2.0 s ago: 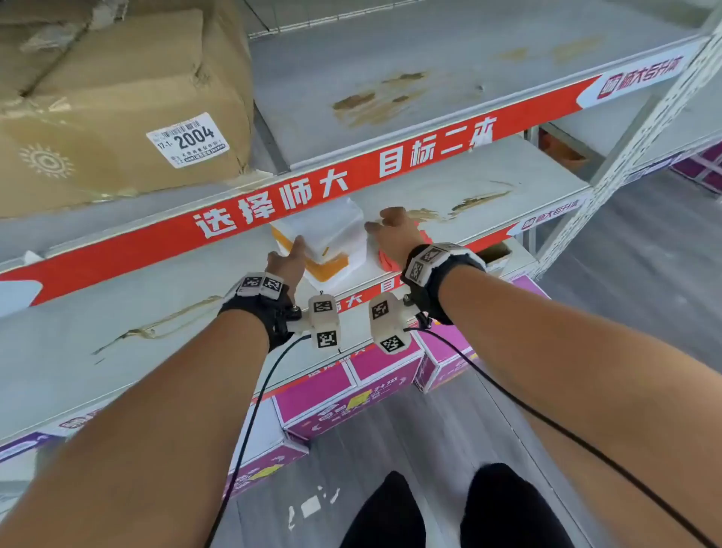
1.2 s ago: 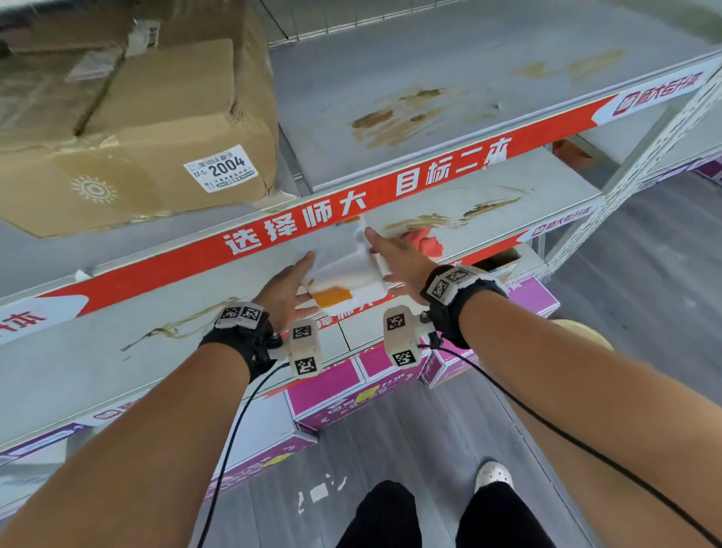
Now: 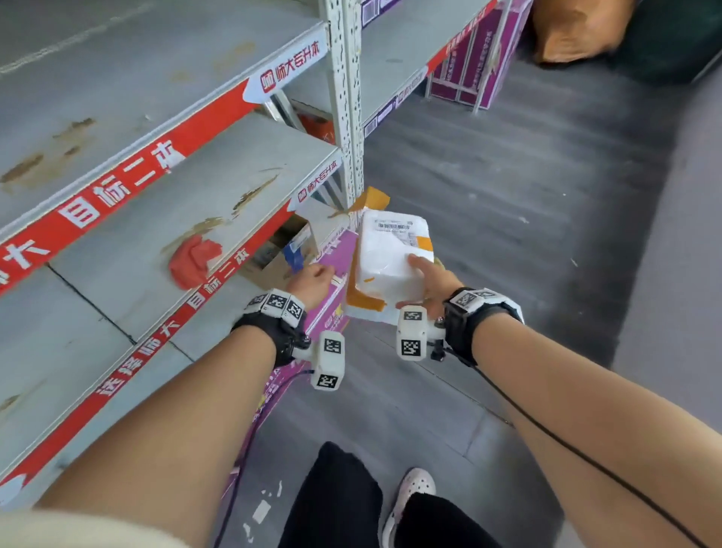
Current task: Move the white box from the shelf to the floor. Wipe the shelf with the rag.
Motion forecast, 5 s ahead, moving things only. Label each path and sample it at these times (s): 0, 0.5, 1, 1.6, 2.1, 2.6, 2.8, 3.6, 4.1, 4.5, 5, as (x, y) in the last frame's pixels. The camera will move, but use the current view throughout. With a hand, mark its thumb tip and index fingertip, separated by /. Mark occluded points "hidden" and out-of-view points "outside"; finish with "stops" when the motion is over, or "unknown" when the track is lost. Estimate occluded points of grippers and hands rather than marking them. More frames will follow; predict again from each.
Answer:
white box with orange tape: (391, 260) (444, 302) (460, 333) (463, 356) stops
red rag: (194, 261) (194, 261) (194, 261) (194, 261) (194, 261) (194, 261) (194, 261) (191, 265) (217, 247) (242, 245) (251, 224)
left hand: (333, 268)/(333, 285) (365, 291)/(365, 294) (418, 315)/(417, 314) (421, 328)/(421, 327) (402, 311)/(403, 309) (304, 297)/(307, 296) (262, 308)/(268, 302) (173, 274)/(172, 265) (213, 251)/(205, 246) (220, 253)/(206, 220) (227, 222)/(232, 220)
right hand: (405, 261)/(406, 270) (452, 308)/(453, 320) (460, 339)/(459, 349) (463, 366)/(464, 372) (450, 322)/(458, 325) (334, 273)/(338, 265) (293, 273)/(290, 261) (196, 267)/(202, 261) (197, 224)/(217, 234) (235, 213)/(223, 206) (272, 174)/(256, 162)

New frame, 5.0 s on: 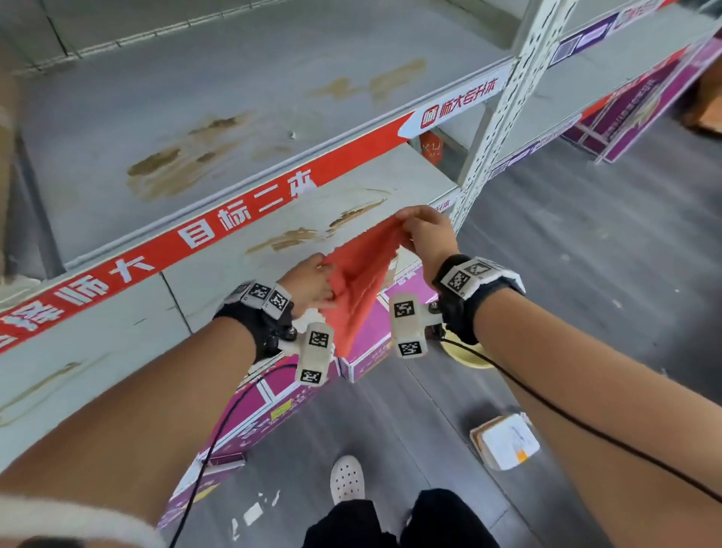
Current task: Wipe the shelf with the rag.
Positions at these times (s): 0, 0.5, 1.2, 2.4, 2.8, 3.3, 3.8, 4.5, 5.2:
red rag: (361, 277) (367, 247) (365, 236) (343, 226) (409, 198) (327, 236) (381, 200) (359, 229) (370, 227)
left hand: (337, 268)/(341, 265) (363, 213)/(365, 220) (310, 276)/(305, 275) (316, 272)/(315, 275) (315, 270)/(315, 274) (298, 270)/(303, 269) (304, 261)/(303, 265) (323, 243)/(324, 226) (343, 248)/(359, 233)
right hand: (407, 234)/(398, 221) (371, 218)/(359, 232) (349, 253)/(339, 246) (329, 243)/(313, 243) (398, 208)/(387, 200) (314, 246)/(300, 246) (372, 215)/(364, 198) (364, 210)/(358, 212) (364, 221)/(366, 207)

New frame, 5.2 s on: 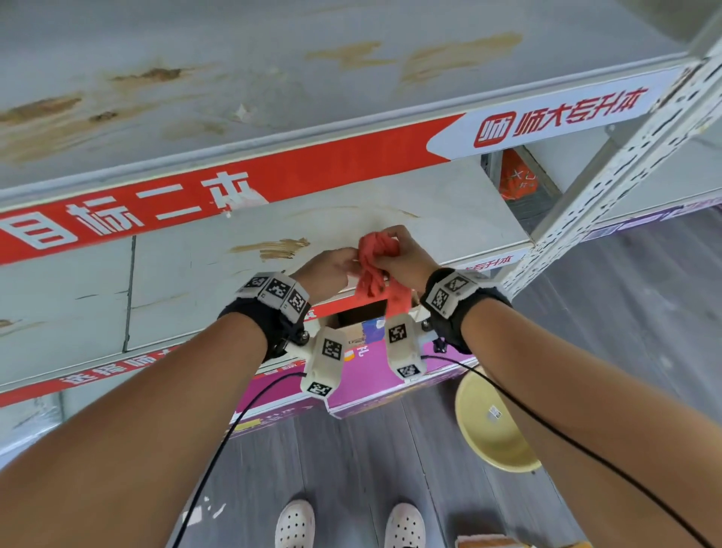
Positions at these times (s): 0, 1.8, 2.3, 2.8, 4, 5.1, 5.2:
red rag: (380, 267) (304, 239) (355, 213) (219, 223) (186, 305) (138, 311) (154, 321)
left hand: (332, 284)/(363, 271) (237, 274)/(260, 278) (201, 268)/(229, 264) (146, 277)/(177, 265) (138, 312)/(157, 279) (94, 327)/(113, 290) (119, 324)/(134, 289)
right hand: (370, 258)/(378, 240) (295, 241)/(293, 230) (363, 225)/(365, 191) (211, 241)/(228, 214) (190, 308)/(193, 295) (120, 328)/(145, 303) (141, 332)/(153, 317)

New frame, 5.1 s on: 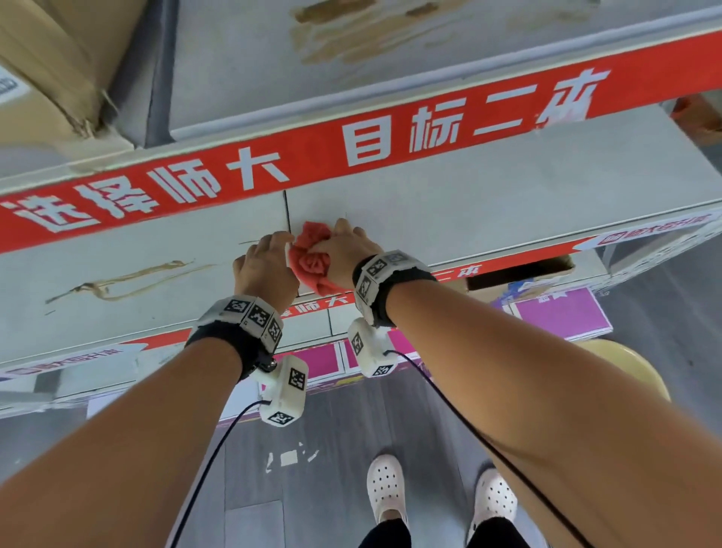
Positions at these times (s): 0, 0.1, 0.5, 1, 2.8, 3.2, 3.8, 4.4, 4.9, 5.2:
red rag: (312, 258) (328, 268) (465, 235) (447, 233) (547, 141) (450, 174) (290, 229) (438, 217) (259, 266) (195, 284)
left hand: (279, 270)/(290, 234) (301, 268)/(309, 234) (348, 259)/(362, 225) (400, 258)/(411, 217) (417, 227)/(434, 210) (349, 254)/(368, 245) (231, 297)/(248, 270) (258, 293)/(274, 274) (192, 300)/(215, 279) (150, 322)/(176, 298)
right hand: (302, 272)/(313, 251) (322, 278)/(323, 265) (487, 241)/(463, 223) (455, 259)/(435, 233) (535, 151)/(535, 140) unknown

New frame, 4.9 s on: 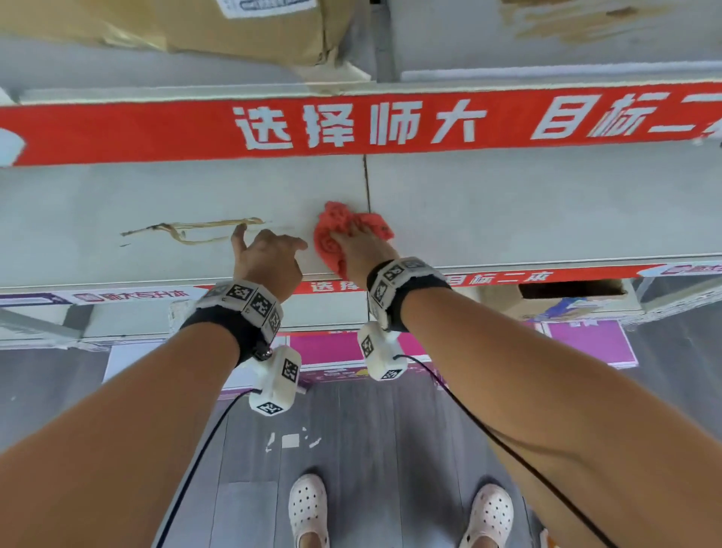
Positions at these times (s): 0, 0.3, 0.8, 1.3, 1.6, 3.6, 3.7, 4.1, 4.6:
red rag: (345, 235) (287, 239) (318, 223) (348, 207) (271, 238) hidden hidden (200, 225) (345, 212)
left hand: (285, 253)/(304, 239) (241, 266)/(262, 250) (316, 264)/(336, 249) (241, 268)/(264, 254) (223, 279)/(251, 260) (152, 234)/(181, 215) (130, 244)/(152, 216) (133, 280)/(145, 242) (178, 283)/(195, 246)
right hand: (334, 254)/(328, 241) (275, 249)/(274, 237) unknown

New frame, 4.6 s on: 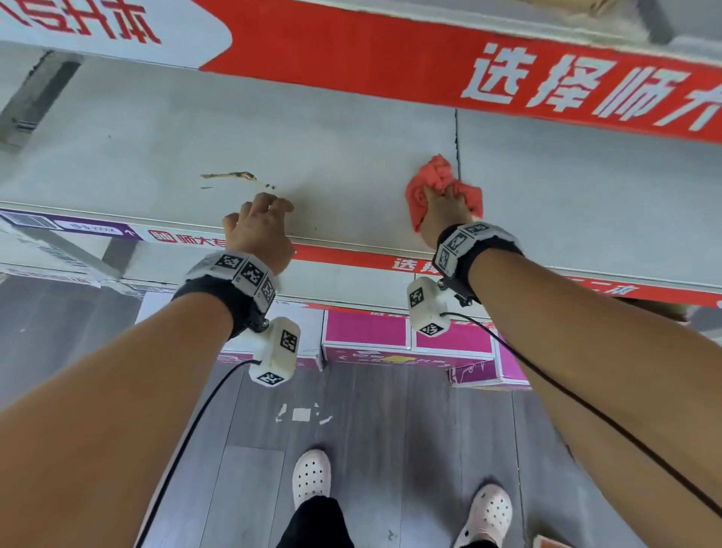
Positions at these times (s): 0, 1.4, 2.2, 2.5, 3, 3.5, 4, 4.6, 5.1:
red rag: (440, 192) (341, 193) (138, 178) (29, 167) (86, 176) (70, 163) (348, 183) (144, 167) (168, 190)
left hand: (271, 236)/(288, 201) (356, 228)/(365, 215) (148, 207)/(169, 190) (59, 192)/(76, 173) (47, 154)/(74, 151) (4, 164)/(45, 155) (122, 174)/(164, 169) (23, 178)/(75, 171) (97, 186)/(112, 161)
right hand: (426, 212)/(425, 192) (386, 205)/(365, 188) (237, 201)/(214, 186) (200, 196)/(178, 183) (93, 188)/(109, 172) (60, 182)/(50, 159) (331, 219)/(343, 190) (134, 199)/(127, 171) (153, 193)/(167, 184)

